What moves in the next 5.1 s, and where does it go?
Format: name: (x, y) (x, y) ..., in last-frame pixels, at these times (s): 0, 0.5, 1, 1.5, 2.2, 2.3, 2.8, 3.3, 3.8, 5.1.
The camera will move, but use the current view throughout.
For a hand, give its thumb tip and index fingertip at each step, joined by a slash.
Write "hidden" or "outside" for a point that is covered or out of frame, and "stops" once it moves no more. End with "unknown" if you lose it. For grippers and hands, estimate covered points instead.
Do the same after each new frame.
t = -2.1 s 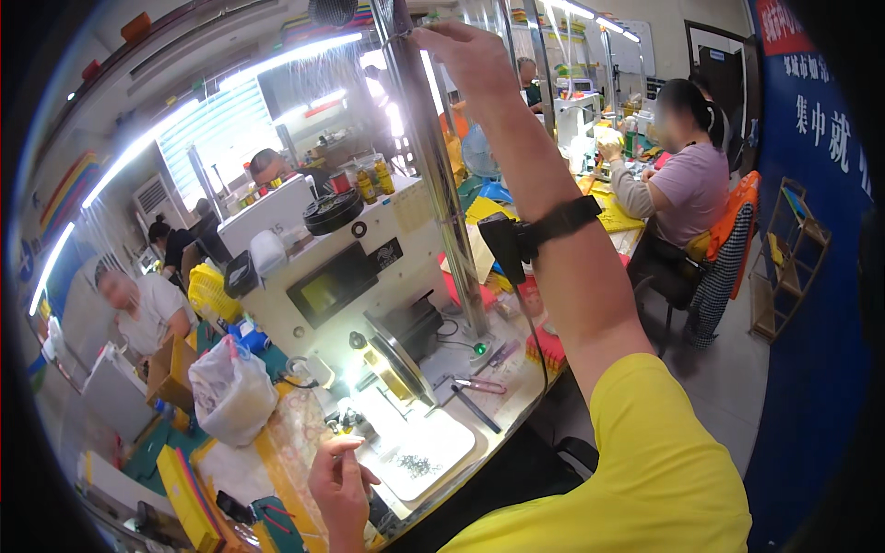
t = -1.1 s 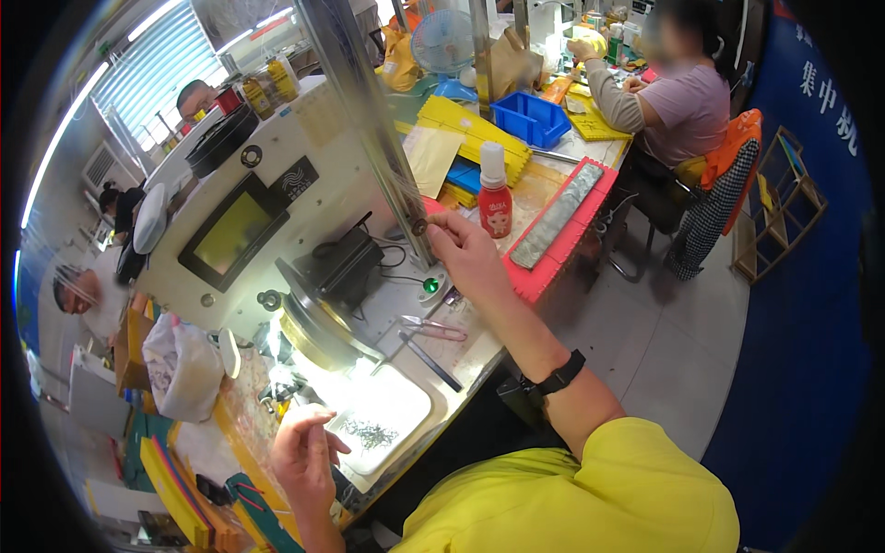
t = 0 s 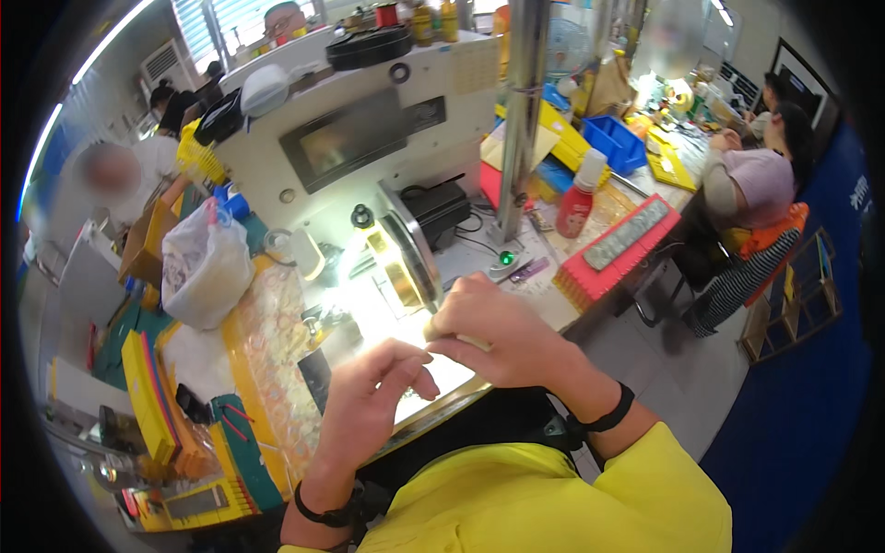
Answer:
left hand: (417, 360)/(428, 361) (395, 315)/(398, 285) (333, 353)/(353, 337) (420, 370)/(421, 329) (364, 328)/(372, 298) (375, 312)/(383, 280) (395, 301)/(404, 271) (336, 349)/(339, 346) (289, 387)/(292, 373) (294, 329)/(294, 315)
right hand: (440, 347)/(440, 331) (410, 258)/(409, 255) (401, 243)/(394, 243) (476, 277)/(468, 269) (473, 249)/(474, 244) (446, 253)/(445, 249) (417, 245)/(409, 244) (437, 257)/(427, 237) (431, 374)/(432, 363) (353, 303)/(346, 300)

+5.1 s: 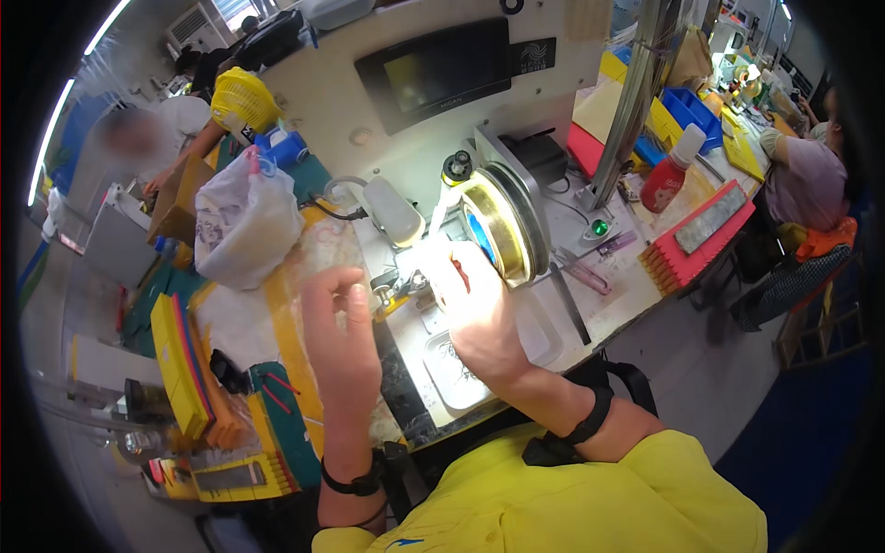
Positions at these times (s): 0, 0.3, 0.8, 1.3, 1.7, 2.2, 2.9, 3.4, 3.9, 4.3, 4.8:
left hand: (358, 295)/(358, 279) (365, 309)/(365, 294) (405, 302)/(398, 292) (406, 300)/(402, 287) (395, 303)/(380, 302) (450, 342)/(448, 304) (366, 292)/(377, 296) (342, 310)/(337, 279) (414, 253)/(423, 247) (396, 281)/(399, 282) (394, 245)/(398, 236)
right hand: (435, 267)/(423, 262) (434, 266)/(426, 262) (436, 263)/(424, 258) (428, 265)/(425, 262) (429, 263)/(430, 269) (497, 339)/(479, 329) (497, 340)/(478, 349) (417, 278)/(403, 260) (435, 258)/(433, 254) (453, 294)/(442, 301) (437, 263)/(438, 258)

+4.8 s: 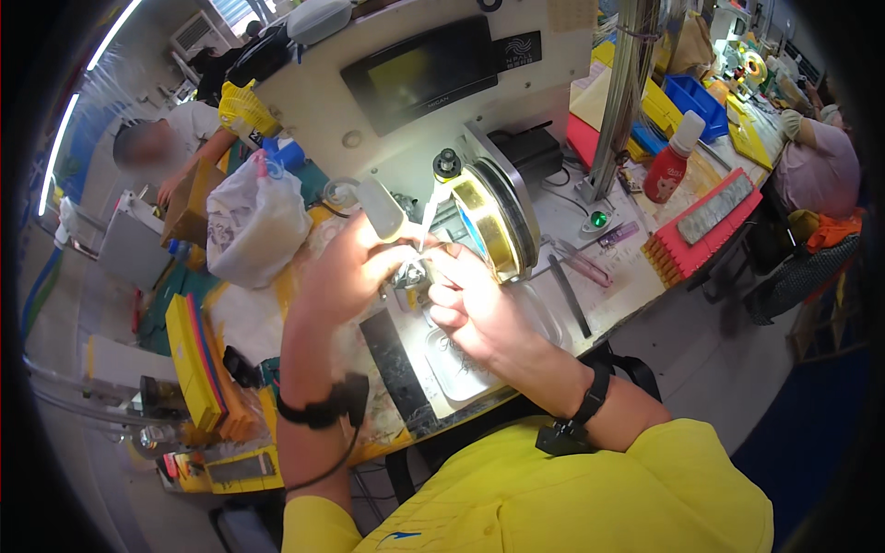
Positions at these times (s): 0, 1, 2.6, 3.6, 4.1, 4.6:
left hand: (396, 240)/(400, 231) (415, 287)/(417, 283) (419, 296)/(421, 292) (389, 309)/(380, 293) (349, 367)/(359, 388) (355, 366)/(363, 388)
right hand: (438, 257)/(440, 252) (453, 285)/(451, 280) (639, 260)/(630, 281) (632, 253)/(623, 270) (613, 251)/(613, 265) (605, 255)/(612, 252)

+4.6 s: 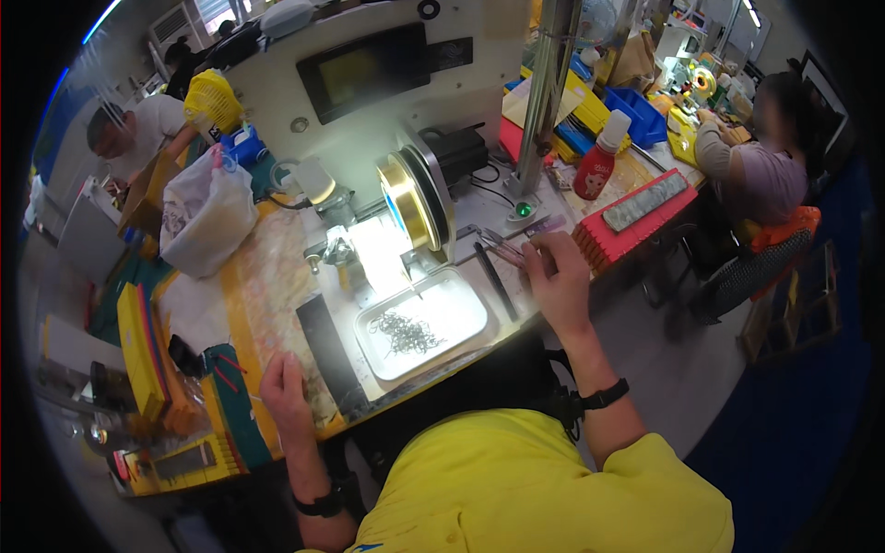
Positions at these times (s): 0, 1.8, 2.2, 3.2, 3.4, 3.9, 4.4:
left hand: (291, 356)/(298, 378) (270, 339)/(285, 365) (243, 236)/(264, 271) (244, 248)/(269, 280) (282, 254)/(299, 280) (388, 348)/(396, 357) (571, 433)/(572, 391)
right hand: (532, 247)/(539, 243) (543, 236)/(549, 222) (354, 457)/(348, 416) (340, 433)/(345, 408) (343, 433)/(349, 407) (439, 275)/(421, 289) (586, 149)/(565, 169)

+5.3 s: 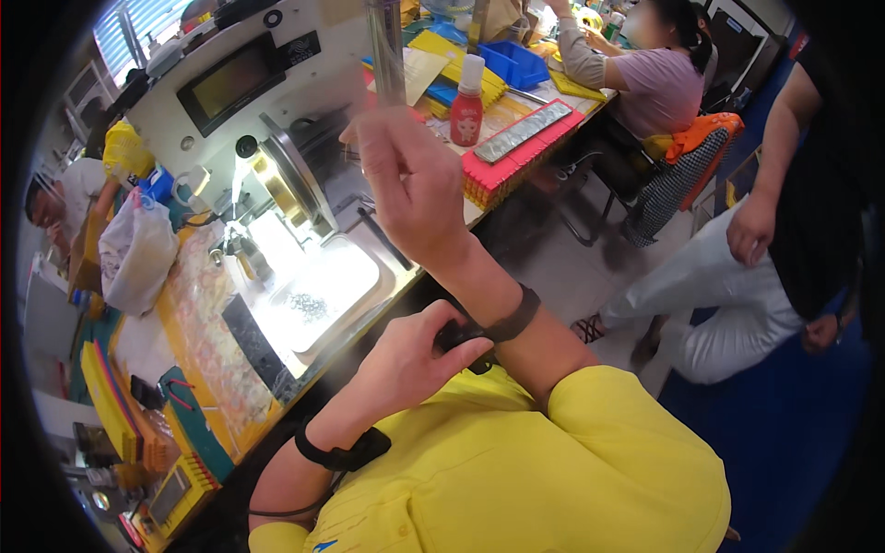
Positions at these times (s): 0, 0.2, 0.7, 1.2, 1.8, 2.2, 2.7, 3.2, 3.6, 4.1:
pink thread snips: (394, 211) (394, 211) (394, 211) (394, 211) (389, 212) (388, 213) (383, 192) (298, 261) (274, 248) (268, 250)
left hand: (486, 348)/(459, 327) (424, 339)/(429, 313) (332, 305)/(328, 271) (192, 309)/(205, 312) (172, 294)/(168, 277) (177, 274)/(183, 272) (173, 269)/(179, 256) (233, 258)/(230, 241) (231, 250)/(226, 243) (238, 259)/(234, 255)
right hand: (367, 133)/(365, 139) (384, 150)/(352, 184) (338, 227)/(312, 284) (371, 203)/(340, 232) (396, 212)/(402, 203) (392, 225)/(397, 207) (382, 201)/(380, 211) (302, 261)/(303, 283) (286, 239)/(269, 271) (279, 243)/(271, 272)

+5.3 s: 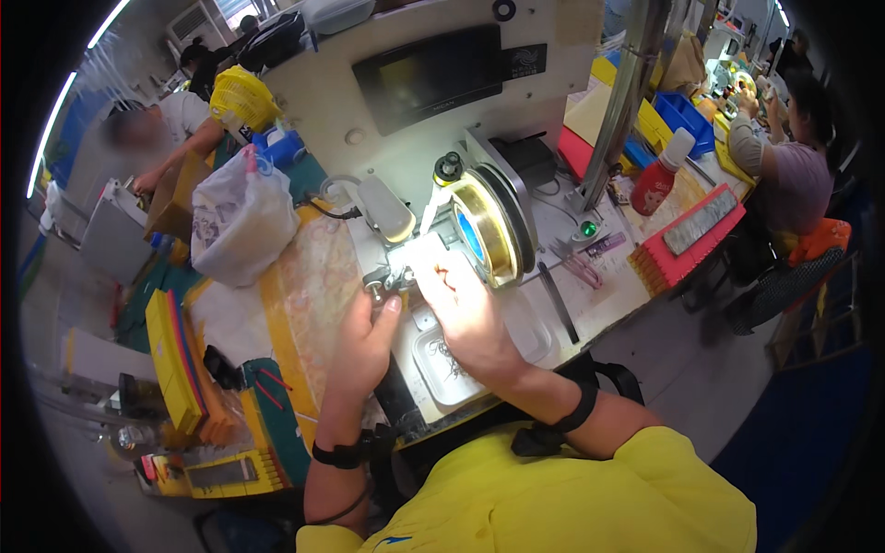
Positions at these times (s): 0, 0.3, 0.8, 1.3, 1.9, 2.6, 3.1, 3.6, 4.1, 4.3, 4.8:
small white glue bottle: (676, 149) (676, 149) (676, 149) (676, 149) (707, 147) (496, 205) (616, 198) (690, 144) (660, 134) (665, 136) (662, 143)
left hand: (394, 297)/(399, 286) (397, 304)/(400, 297) (419, 309)/(421, 306) (394, 297)/(401, 294) (381, 277)/(384, 278) (411, 274)/(412, 275) (406, 274)/(410, 273) (368, 280)/(370, 277) (380, 271)/(383, 274) (383, 274)/(386, 276) (381, 284)/(383, 284)
right hand: (424, 283)/(421, 282) (423, 268)/(419, 265) (449, 293)/(444, 295) (629, 230)/(608, 241) (703, 142)/(696, 140) (464, 215)/(485, 194) (637, 181)/(620, 176) (694, 141)/(698, 142) (658, 138)/(670, 129) (662, 132)/(676, 130) (660, 143)/(676, 138)

